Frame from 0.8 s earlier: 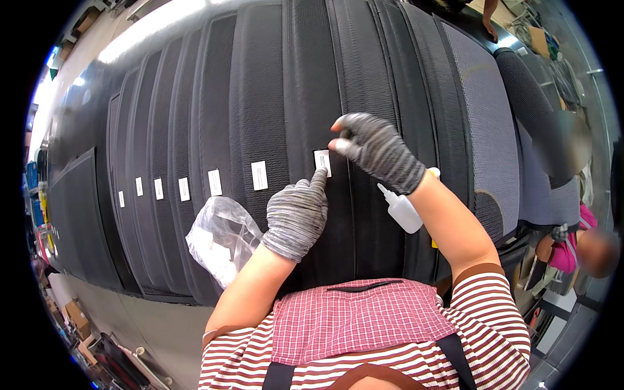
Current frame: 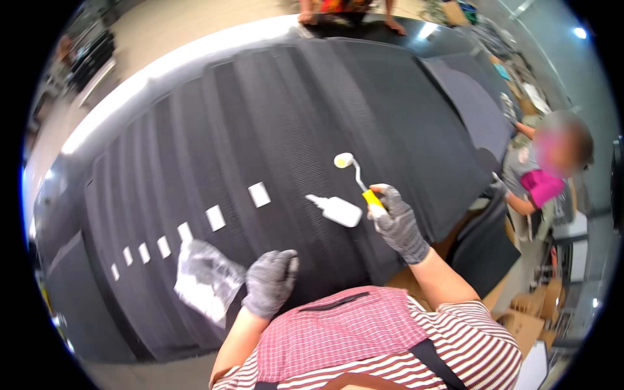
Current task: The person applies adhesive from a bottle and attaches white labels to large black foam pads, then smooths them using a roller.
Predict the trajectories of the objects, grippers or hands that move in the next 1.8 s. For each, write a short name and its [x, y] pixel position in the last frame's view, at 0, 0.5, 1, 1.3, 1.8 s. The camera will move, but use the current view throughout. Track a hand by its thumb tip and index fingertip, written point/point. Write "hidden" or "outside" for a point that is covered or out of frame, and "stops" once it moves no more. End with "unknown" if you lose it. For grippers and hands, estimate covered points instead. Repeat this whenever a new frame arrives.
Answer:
small white roller with yellow handle: [361, 183] [279, 205] [269, 188] [270, 196] [266, 190]
right hand: [371, 208]/[371, 191] [299, 224]/[288, 201] [289, 206]/[276, 184] [295, 217]/[282, 193] [288, 209]/[275, 188]

